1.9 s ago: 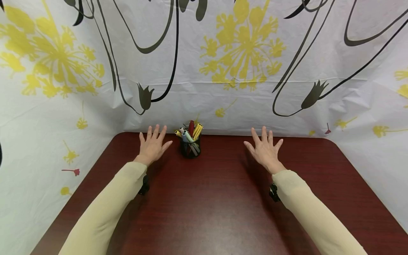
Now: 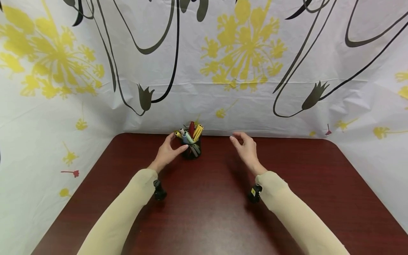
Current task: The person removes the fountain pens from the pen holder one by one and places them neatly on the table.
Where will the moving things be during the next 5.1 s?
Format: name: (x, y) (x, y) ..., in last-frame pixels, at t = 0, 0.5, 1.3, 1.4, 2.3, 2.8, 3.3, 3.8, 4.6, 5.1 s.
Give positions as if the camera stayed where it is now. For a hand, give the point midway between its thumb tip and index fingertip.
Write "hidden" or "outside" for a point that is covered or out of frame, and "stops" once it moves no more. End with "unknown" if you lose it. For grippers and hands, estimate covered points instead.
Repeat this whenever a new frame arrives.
mint green fountain pen: (191, 141) (191, 141) (191, 141) (191, 141) (191, 141) (191, 141) (190, 139) (189, 139) (190, 138) (196, 133)
right hand: (235, 135) (223, 135) (204, 134) (203, 134) (196, 133) (192, 134) (191, 135) (190, 135) (191, 132) (196, 122)

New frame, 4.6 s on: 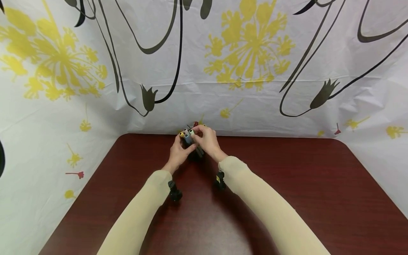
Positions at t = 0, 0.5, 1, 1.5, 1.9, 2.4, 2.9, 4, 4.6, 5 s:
mint green fountain pen: (194, 139) (200, 134) (207, 124) (219, 132) (222, 145) (221, 153) (219, 156) stops
right hand: (195, 133) (200, 123) (214, 110) (227, 116) (227, 129) (225, 138) (222, 145) stops

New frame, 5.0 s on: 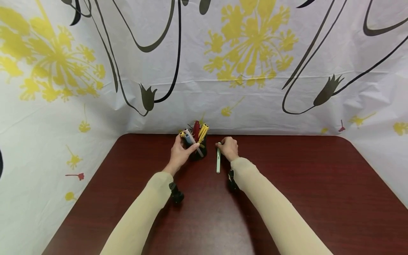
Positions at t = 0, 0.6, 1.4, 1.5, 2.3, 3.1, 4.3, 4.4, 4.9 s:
pale pink fountain pen: (193, 141) (193, 141) (193, 141) (193, 141) (193, 141) (191, 137) (192, 137) (191, 136) (195, 132)
right hand: (222, 144) (223, 123) (196, 128) (195, 129) (192, 132) (192, 133) (194, 133) (194, 133) (197, 126)

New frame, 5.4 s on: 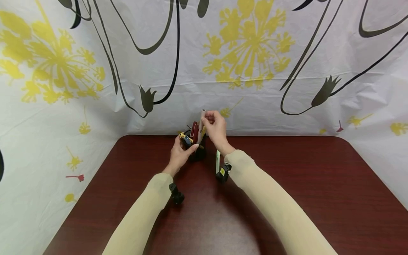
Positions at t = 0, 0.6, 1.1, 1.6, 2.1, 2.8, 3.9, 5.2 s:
pale pink fountain pen: (201, 127) (207, 124) (220, 126) (227, 140) (230, 148) (229, 155) (228, 157) (229, 159)
right hand: (207, 117) (218, 111) (231, 114) (236, 128) (238, 135) (236, 143) (233, 147) (232, 149)

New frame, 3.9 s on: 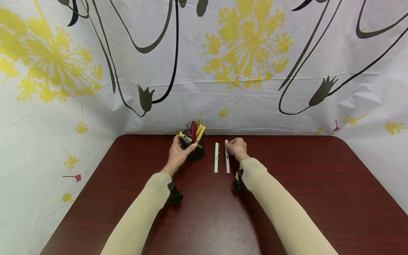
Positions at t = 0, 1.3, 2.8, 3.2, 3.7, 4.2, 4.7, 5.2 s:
right hand: (231, 146) (230, 148) (232, 147) (234, 141) (227, 132) (203, 131) (195, 135) (190, 138)

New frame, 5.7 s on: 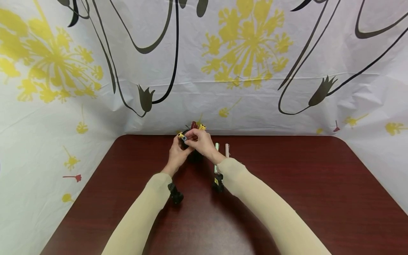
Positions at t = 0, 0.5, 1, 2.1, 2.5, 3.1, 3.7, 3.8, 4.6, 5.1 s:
blue fountain pen: (186, 140) (185, 140) (185, 140) (190, 135) (193, 132) (203, 125) (215, 125) (216, 126) (228, 138) (232, 143)
right hand: (188, 139) (187, 140) (187, 139) (194, 130) (199, 122) (213, 114) (226, 112) (228, 113) (238, 121) (241, 126)

